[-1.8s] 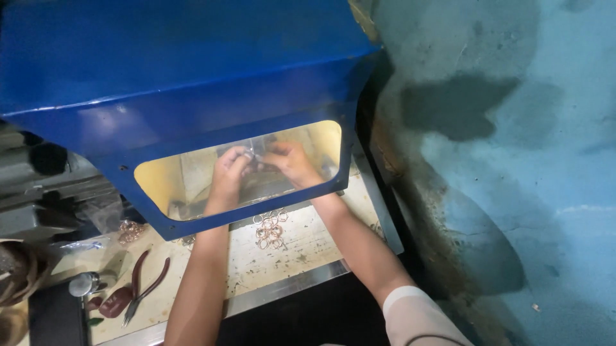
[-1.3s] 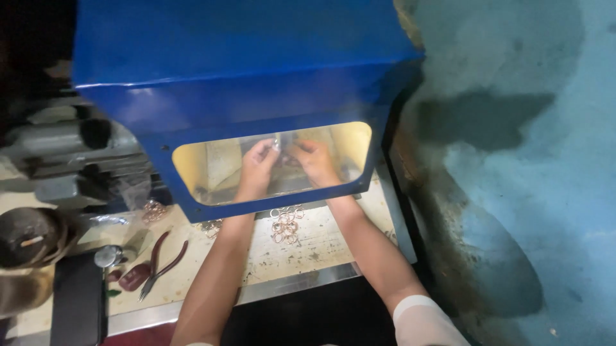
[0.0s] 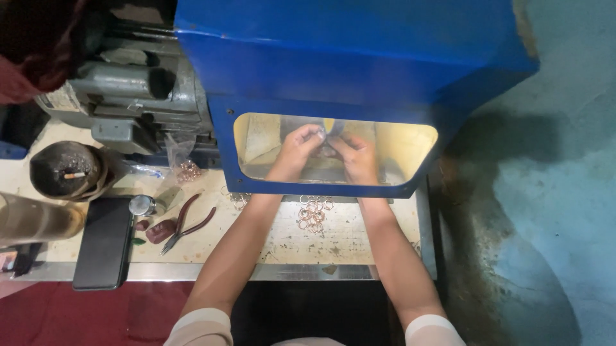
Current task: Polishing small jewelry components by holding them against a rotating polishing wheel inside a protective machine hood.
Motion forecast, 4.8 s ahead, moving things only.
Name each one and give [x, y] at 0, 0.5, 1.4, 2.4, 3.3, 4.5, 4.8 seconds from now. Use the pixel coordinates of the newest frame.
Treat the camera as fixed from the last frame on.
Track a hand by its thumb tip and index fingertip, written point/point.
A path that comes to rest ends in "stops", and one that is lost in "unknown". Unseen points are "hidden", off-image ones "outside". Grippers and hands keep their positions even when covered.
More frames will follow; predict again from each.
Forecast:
small shiny metal ring: [323, 135] [320, 142] hidden [305, 121] [325, 140] [322, 134] [325, 148]
left hand: [324, 135]/[327, 132] [318, 142]/[322, 144] [292, 121]/[288, 119] [308, 117]/[302, 114] [328, 135]/[326, 127] [319, 133]/[323, 130] [320, 149]/[322, 143]
right hand: [324, 136]/[328, 138] [318, 148]/[320, 145] [307, 137]/[321, 129] [322, 140]/[329, 131] [325, 146]/[327, 146] [323, 140]/[324, 141] [325, 154]/[323, 150]

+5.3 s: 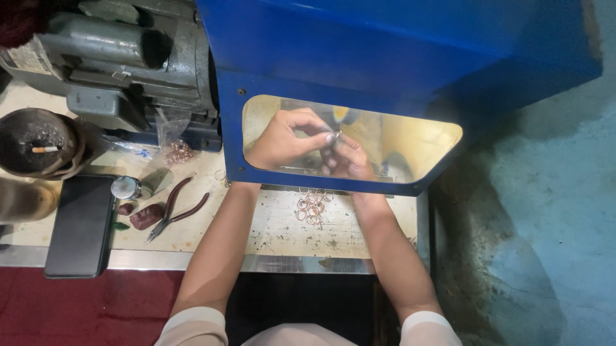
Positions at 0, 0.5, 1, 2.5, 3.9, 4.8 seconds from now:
small shiny metal ring: [335, 137] [331, 123] [328, 124] [328, 131] [330, 125] [330, 126]
left hand: [331, 137]/[334, 132] [330, 121]/[333, 115] [329, 124]/[324, 116] [330, 137]/[327, 124] [332, 124]/[329, 123] [332, 126]/[334, 123]
right hand: [332, 143]/[328, 139] [326, 124]/[330, 128] [322, 131]/[329, 136] [325, 130]/[329, 135] [331, 126]/[332, 127] [333, 133]/[338, 127]

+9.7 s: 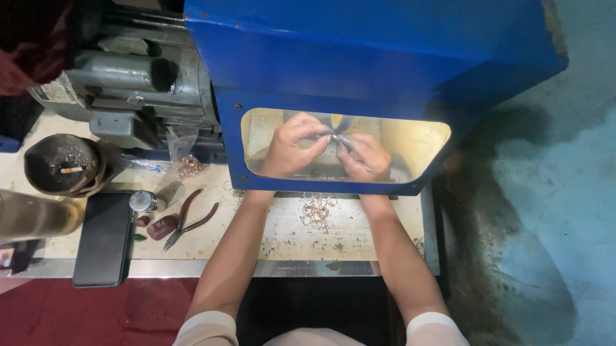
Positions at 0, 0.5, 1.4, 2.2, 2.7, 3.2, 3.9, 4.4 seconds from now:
small shiny metal ring: [334, 137] [322, 138] [324, 231] [344, 264] [345, 268] [347, 269] [349, 265] [345, 264]
small shiny metal ring: hidden hidden [344, 229] [350, 266] [349, 269] [351, 271] [354, 271] [348, 267]
left hand: [330, 137]/[330, 130] [320, 143]/[318, 136] [325, 240]/[323, 236] [336, 274]/[340, 268] [335, 276]/[339, 270] [333, 277]/[342, 271] [342, 276]/[348, 270] [343, 278]/[343, 269]
right hand: [335, 141]/[338, 137] [338, 207]/[346, 198] [340, 234]/[342, 231] [349, 277]/[353, 266] [350, 281]/[352, 271] [352, 283]/[356, 275] [352, 262]/[354, 258] [347, 273]/[354, 256]

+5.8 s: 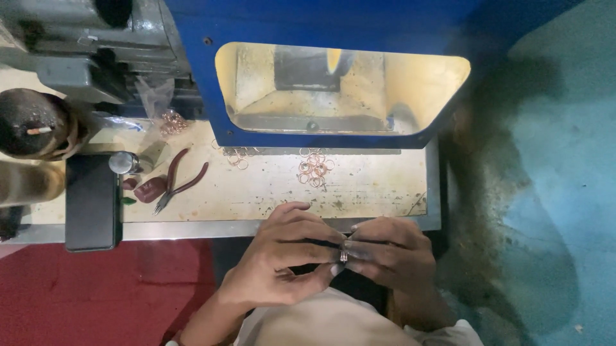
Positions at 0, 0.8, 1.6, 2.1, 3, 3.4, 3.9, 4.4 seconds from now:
small shiny metal ring: [342, 257] [346, 267] [320, 99] [326, 93] [329, 81] [330, 84] [324, 79] [334, 86]
small shiny metal ring: [346, 257] [350, 267] [325, 101] hidden hidden hidden hidden hidden
left hand: [339, 265]/[339, 263] [339, 270]/[341, 274] [320, 101]/[322, 91] [323, 90]/[324, 92] [329, 79]/[331, 76] [330, 85]/[331, 80] [320, 78]/[318, 69] [334, 87]/[332, 80]
right hand: [346, 260]/[355, 251] [350, 267]/[355, 262] [318, 109]/[321, 97] [329, 104]/[327, 101] [331, 84]/[333, 96] [329, 92]/[335, 89] [327, 82]/[331, 83] [335, 89]/[334, 88]

